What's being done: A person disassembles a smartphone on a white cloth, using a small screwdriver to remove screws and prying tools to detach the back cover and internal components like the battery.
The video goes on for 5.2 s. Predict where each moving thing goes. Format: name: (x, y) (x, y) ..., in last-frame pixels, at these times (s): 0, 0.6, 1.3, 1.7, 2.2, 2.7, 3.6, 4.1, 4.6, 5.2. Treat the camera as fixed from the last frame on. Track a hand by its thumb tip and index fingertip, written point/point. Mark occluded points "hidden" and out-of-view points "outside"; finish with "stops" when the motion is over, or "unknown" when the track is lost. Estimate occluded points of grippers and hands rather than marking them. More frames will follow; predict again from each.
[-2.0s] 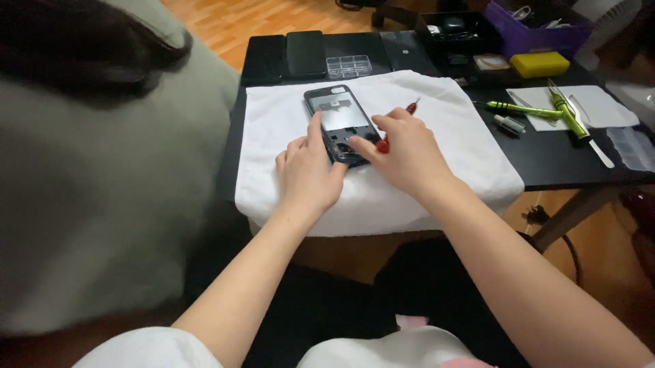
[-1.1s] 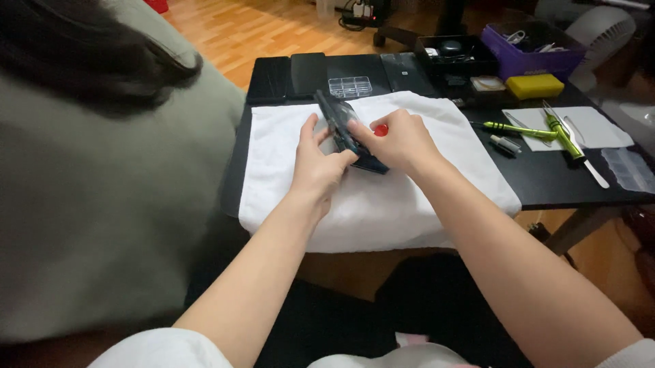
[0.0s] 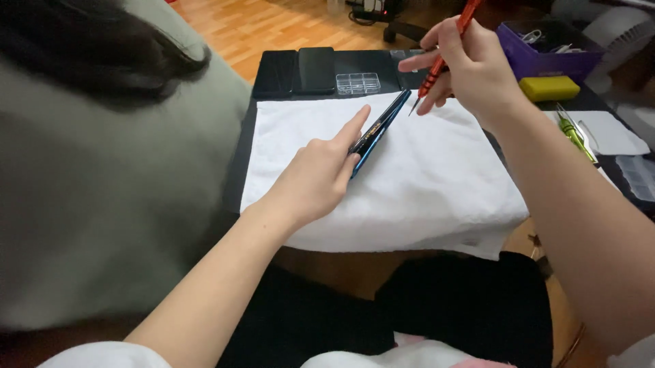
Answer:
partly disassembled smartphone: (375, 135) (374, 142) (372, 135) (364, 144) (362, 141) (361, 142) (363, 140) (369, 141) (370, 140) (364, 145)
red screwdriver: (445, 51) (410, 67) (419, 60) (408, 53) (409, 49) (420, 55) (391, 43) (434, 48) (437, 49) (390, 73)
left hand: (349, 160)/(364, 108) (356, 161)/(363, 118) (350, 152)/(373, 140) (371, 119)/(372, 126) (378, 99)/(380, 117) (377, 97)/(373, 99) (381, 105)/(377, 118) (383, 102)/(380, 122) (383, 100)/(383, 117) (381, 105)/(381, 114)
right hand: (446, 24)/(432, 42) (398, 58)/(396, 73) (405, 64)/(407, 70) (392, 58)/(397, 62) (394, 52)/(396, 60) (402, 52)/(404, 60) (381, 54)/(388, 56) (420, 45)/(420, 53) (422, 46)/(420, 56) (386, 80)/(393, 78)

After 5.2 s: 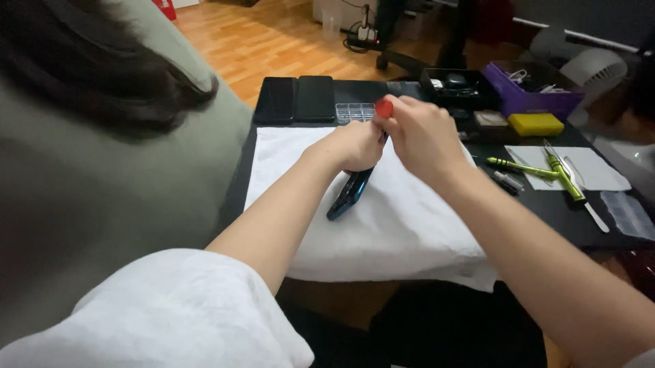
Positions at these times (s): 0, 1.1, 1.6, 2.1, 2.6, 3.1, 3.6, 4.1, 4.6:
partly disassembled smartphone: (358, 176) (371, 180) (375, 182) (374, 184) (375, 184) (373, 186) (373, 183) (374, 184) (368, 182)
red screwdriver: (384, 110) (422, 98) (435, 91) (393, 91) (428, 85) (426, 88) (427, 96) (408, 83) (414, 85)
left hand: (374, 139)/(375, 146) (387, 153)/(382, 160) (386, 154)/(388, 158) (384, 154)/(387, 154) (386, 158)/(386, 159) (383, 158)/(384, 160) (381, 155)/(382, 157) (383, 158)/(384, 159) (380, 150)/(377, 155)
right hand: (379, 117)/(386, 114) (406, 109)/(402, 110) (422, 92)/(420, 104) (388, 106)/(394, 109) (411, 96)/(411, 100) (411, 96)/(411, 100) (410, 106)/(407, 106) (401, 98)/(400, 105) (401, 98)/(403, 103)

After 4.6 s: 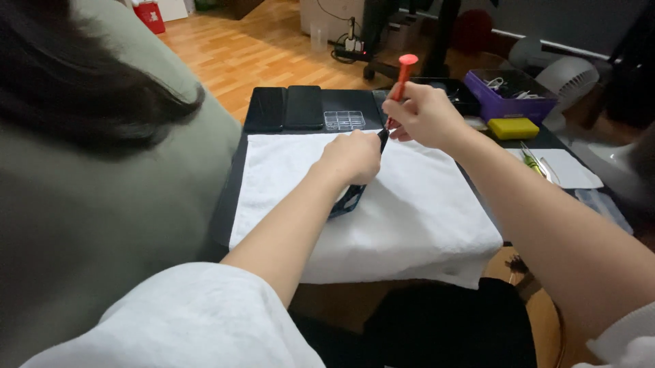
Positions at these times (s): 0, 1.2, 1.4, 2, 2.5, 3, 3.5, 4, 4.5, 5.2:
partly disassembled smartphone: (358, 186) (352, 178) (350, 177) (346, 178) (345, 184) (349, 185) (361, 167) (355, 197) (355, 202) (345, 186)
red screwdriver: (398, 92) (392, 77) (391, 76) (381, 79) (377, 79) (398, 82) (427, 119) (442, 184) (438, 185) (445, 209)
left hand: (368, 154)/(366, 159) (364, 146)/(365, 160) (361, 143)/(365, 158) (359, 141)/(370, 136) (366, 144)/(374, 137) (371, 147)/(376, 150) (375, 169)/(384, 153) (387, 193)/(383, 174) (394, 190)/(380, 155) (398, 198)/(402, 176)
right hand: (387, 104)/(388, 109) (380, 92)/(381, 101) (381, 85)/(381, 95) (375, 86)/(375, 97) (373, 89)/(378, 96) (391, 91)/(392, 97) (404, 126)/(415, 128) (431, 185)/(426, 174) (422, 184)/(419, 178) (419, 208)/(415, 195)

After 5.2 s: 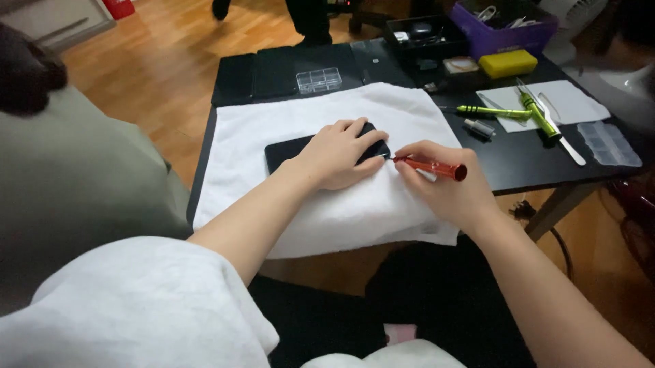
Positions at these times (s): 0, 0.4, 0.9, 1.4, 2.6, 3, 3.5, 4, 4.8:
red screwdriver: (428, 166) (428, 139) (432, 166) (428, 180) (419, 152) (441, 139) (443, 137) (394, 160) (436, 131)
left hand: (381, 159)/(385, 136) (383, 158)/(385, 140) (385, 159)/(385, 142) (383, 158)/(384, 142) (382, 158)/(390, 138) (381, 158)/(392, 139) (381, 158)/(392, 140) (383, 161)/(378, 148) (384, 139)/(390, 129)
right hand: (401, 167)/(396, 154) (396, 156)/(398, 154) (400, 163)/(401, 158) (396, 168)/(400, 168) (387, 156)/(397, 159) (406, 148)/(407, 157) (406, 146)/(409, 155) (387, 155)/(392, 160) (405, 142)/(407, 154)

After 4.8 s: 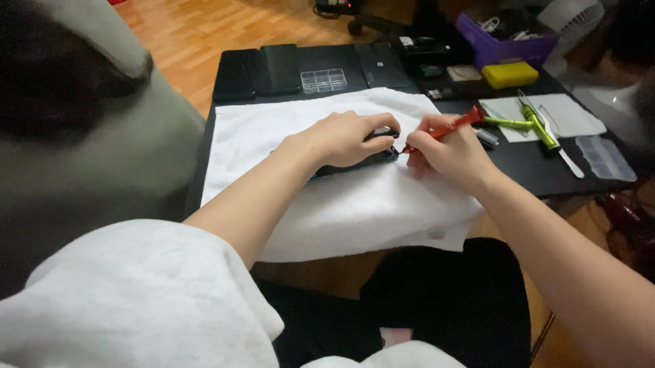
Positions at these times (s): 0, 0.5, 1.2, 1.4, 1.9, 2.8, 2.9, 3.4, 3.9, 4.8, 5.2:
red screwdriver: (442, 131) (425, 103) (442, 141) (443, 149) (446, 156) (437, 114) (438, 110) (443, 114) (439, 110) (434, 118) (429, 118)
left hand: (390, 137)/(395, 127) (385, 147)/(388, 128) (384, 143)/(387, 126) (386, 134)/(386, 126) (387, 128)/(387, 125) (387, 165)/(383, 107) (387, 177)/(391, 114) (384, 173)/(401, 121) (408, 151)/(400, 104) (397, 133)/(394, 126) (378, 134)/(399, 114)
right hand: (411, 141)/(411, 153) (399, 104)/(405, 132) (416, 138)/(413, 146) (414, 150)/(409, 155) (416, 153)/(412, 155) (420, 114)/(419, 120) (422, 105)/(419, 113) (428, 105)/(426, 110) (427, 98)/(424, 104) (420, 110)/(417, 115) (413, 112)/(410, 116)

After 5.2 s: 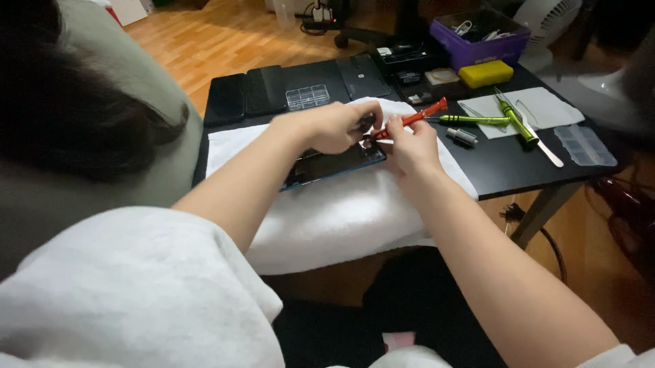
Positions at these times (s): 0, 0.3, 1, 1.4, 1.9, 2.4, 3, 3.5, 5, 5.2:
partly disassembled smartphone: (327, 159) (317, 146) (329, 149) (324, 149) (340, 130) (306, 159) (310, 169) (312, 169) (323, 171) (315, 176)
red screwdriver: (410, 120) (406, 105) (412, 113) (417, 97) (392, 124) (363, 156) (364, 141) (365, 133) (379, 140) (404, 123)
left hand: (360, 139)/(379, 118) (346, 121)/(367, 109) (347, 134)/(377, 114) (362, 125)/(379, 106) (332, 81)/(347, 85) (260, 136)/(257, 126) (252, 171)/(259, 153) (265, 183)/(254, 168) (337, 204)/(326, 147) (330, 212)/(319, 156)
right hand: (395, 115)/(393, 119) (391, 102)/(385, 108) (390, 110)/(389, 114) (403, 92)/(395, 104) outside/(359, 18) (331, 186)/(358, 164) (344, 196)/(357, 153) (356, 195)/(358, 148) (362, 199)/(376, 149) (374, 158)/(395, 131)

